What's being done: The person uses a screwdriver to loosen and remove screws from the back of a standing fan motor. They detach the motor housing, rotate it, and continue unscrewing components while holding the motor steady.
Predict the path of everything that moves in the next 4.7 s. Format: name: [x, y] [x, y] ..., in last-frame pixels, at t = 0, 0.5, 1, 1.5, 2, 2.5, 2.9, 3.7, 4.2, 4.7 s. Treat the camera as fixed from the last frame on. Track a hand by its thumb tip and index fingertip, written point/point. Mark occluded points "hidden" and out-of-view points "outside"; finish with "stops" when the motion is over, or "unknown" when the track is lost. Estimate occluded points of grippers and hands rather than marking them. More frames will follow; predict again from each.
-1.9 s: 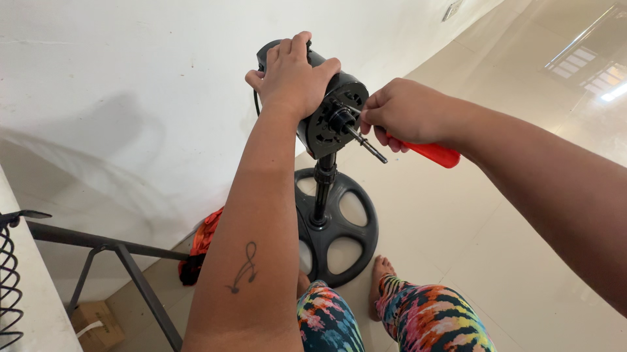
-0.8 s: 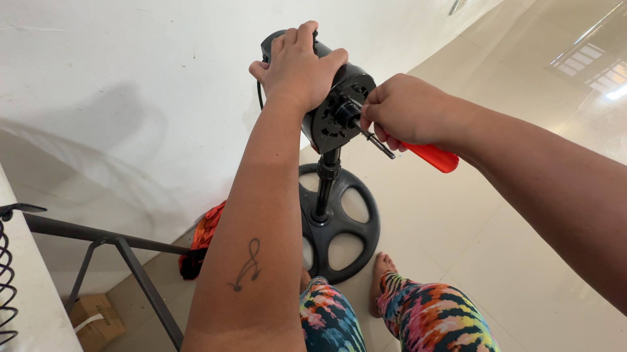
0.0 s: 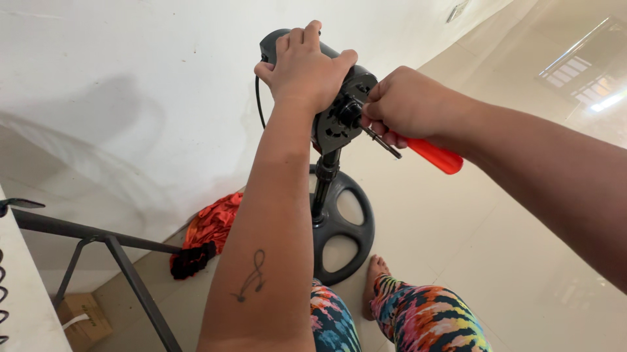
orange-handled screwdriver: [413, 143] [439, 160] [398, 130] [361, 102] [454, 164] [385, 215] [376, 211] [375, 179] [369, 165] [368, 165]
right hand: [370, 111]/[370, 129] [372, 114]/[373, 121] [390, 121]/[392, 123] [381, 118]/[379, 121] [426, 131]/[409, 117] [375, 230]/[363, 198] [367, 224]/[365, 206] [374, 192]/[384, 171] [368, 180]/[377, 163] [369, 179]/[377, 161]

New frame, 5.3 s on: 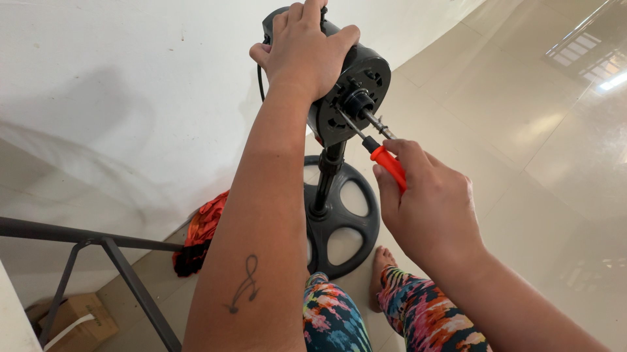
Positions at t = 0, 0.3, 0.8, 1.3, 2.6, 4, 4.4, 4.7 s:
orange-handled screwdriver: [379, 154] [379, 152] [372, 137] [369, 152] [376, 158] [377, 157] stops
right hand: [377, 168]/[389, 148] [375, 162]/[388, 145] [391, 156]/[384, 134] [380, 164]/[381, 146] [384, 163]/[378, 173] [390, 159]/[379, 172] [384, 164]/[377, 174] [382, 160]/[382, 174]

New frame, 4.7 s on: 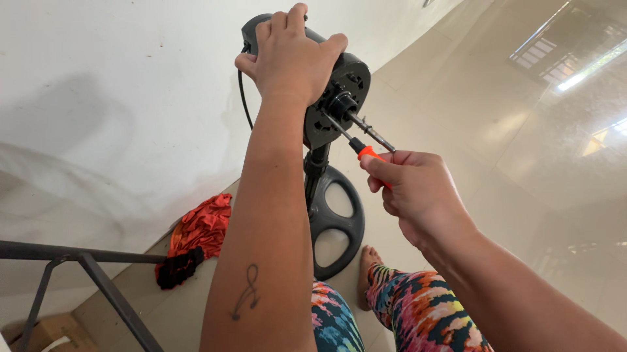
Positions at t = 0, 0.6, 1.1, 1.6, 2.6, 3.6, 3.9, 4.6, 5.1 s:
orange-handled screwdriver: [365, 154] [371, 143] [358, 144] [371, 191] [361, 192] [361, 190] [358, 188] [358, 195] [389, 210]
black standing fan: [321, 125] [327, 123] [321, 120] [320, 127] [277, 119] [289, 147] [300, 149] [292, 149] [286, 151]
black motor end cap: [251, 27] [255, 25] [251, 25] [256, 27] [220, 7] [356, 51] [384, 70] [372, 72] [372, 114]
left hand: [336, 46]/[300, 9] [338, 46]/[307, 14] [332, 44]/[298, 6] [333, 53]/[297, 8] [299, 144]/[289, 143] [304, 201]/[306, 170] [308, 199]/[320, 170] [319, 182]/[304, 182] [298, 197]/[297, 177]
right hand: [367, 159]/[367, 171] [369, 146]/[407, 137] [358, 157]/[380, 142] [370, 201]/[394, 178] [358, 198]/[367, 195] [357, 192]/[364, 193] [356, 195]/[364, 193] [351, 200]/[360, 198] [380, 210]/[393, 209]

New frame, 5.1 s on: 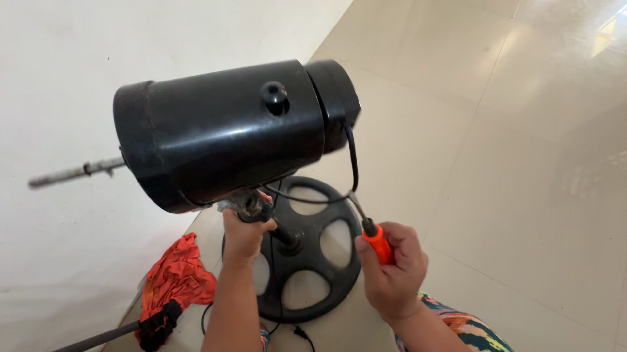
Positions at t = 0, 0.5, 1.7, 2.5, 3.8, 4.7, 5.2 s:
orange-handled screwdriver: [372, 233] [398, 246] [382, 151] [397, 164] [356, 226] [322, 221] [322, 225]
black standing fan: [247, 176] [268, 192] [245, 173] [241, 176] [258, 213] [281, 211] [282, 219]
black motor end cap: [335, 101] [379, 181] [332, 144] [336, 152] [314, 224] [296, 224] [296, 230]
left hand: [276, 224]/[268, 202] [271, 234]/[271, 205] [277, 247]/[269, 229] [297, 84]/[302, 91] [288, 93]/[302, 101] [286, 105]/[295, 102] [287, 107]/[296, 103]
right hand: [362, 235]/[378, 230] [379, 247]/[401, 241] [323, 166]/[361, 176] [323, 181]/[366, 182] [321, 222]/[344, 234] [295, 220]/[304, 223] [297, 226]/[307, 232]

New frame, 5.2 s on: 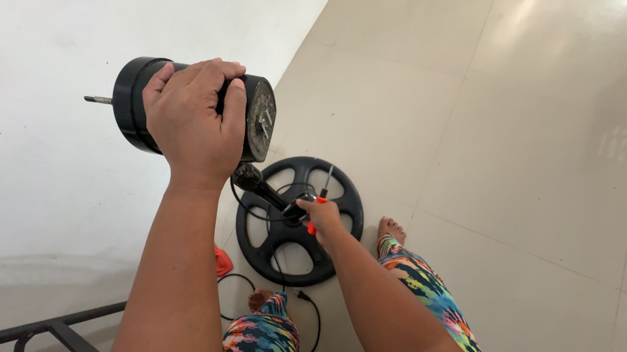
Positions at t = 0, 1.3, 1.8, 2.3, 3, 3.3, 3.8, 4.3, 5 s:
orange-handled screwdriver: [321, 198] [330, 163] [323, 149] [323, 150] [323, 149] [322, 152] [324, 148] [323, 145] [331, 141]
black standing fan: [245, 172] [245, 175] [249, 174] [249, 177] [247, 176] [248, 176] [249, 176] [265, 172] [266, 172]
left hand: [230, 83]/[241, 80] [233, 78]/[247, 80] [234, 78]/[247, 80] [217, 77]/[250, 82] [218, 75]/[251, 81] [219, 76]/[252, 81] [235, 75]/[252, 79] [239, 79]/[251, 85] [226, 89]/[241, 83]
right hand: [298, 201]/[308, 206] [332, 172]/[331, 163] [329, 154]/[329, 150] [329, 155]/[329, 153] [328, 154]/[328, 150] [327, 155]/[326, 162] [331, 152]/[331, 159] [330, 150]/[328, 154] [334, 144]/[337, 124]

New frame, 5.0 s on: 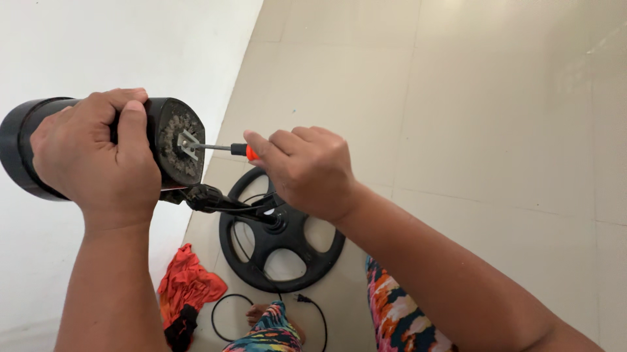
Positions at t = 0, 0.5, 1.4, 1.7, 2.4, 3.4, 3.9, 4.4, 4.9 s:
orange-handled screwdriver: [246, 151] [241, 146] [228, 146] [235, 145] [236, 147] [237, 142] [234, 141] [237, 139] [236, 144]
black standing fan: [198, 195] [192, 197] [186, 203] [187, 202] [183, 203] stops
right hand: [251, 153]/[246, 132] [243, 145]/[265, 157] [242, 151]/[248, 140] [263, 149]/[249, 132] [240, 167]/[259, 143] [244, 154]/[260, 143] [257, 144]/[248, 133] [261, 144]/[241, 136] [248, 155]/[239, 140]

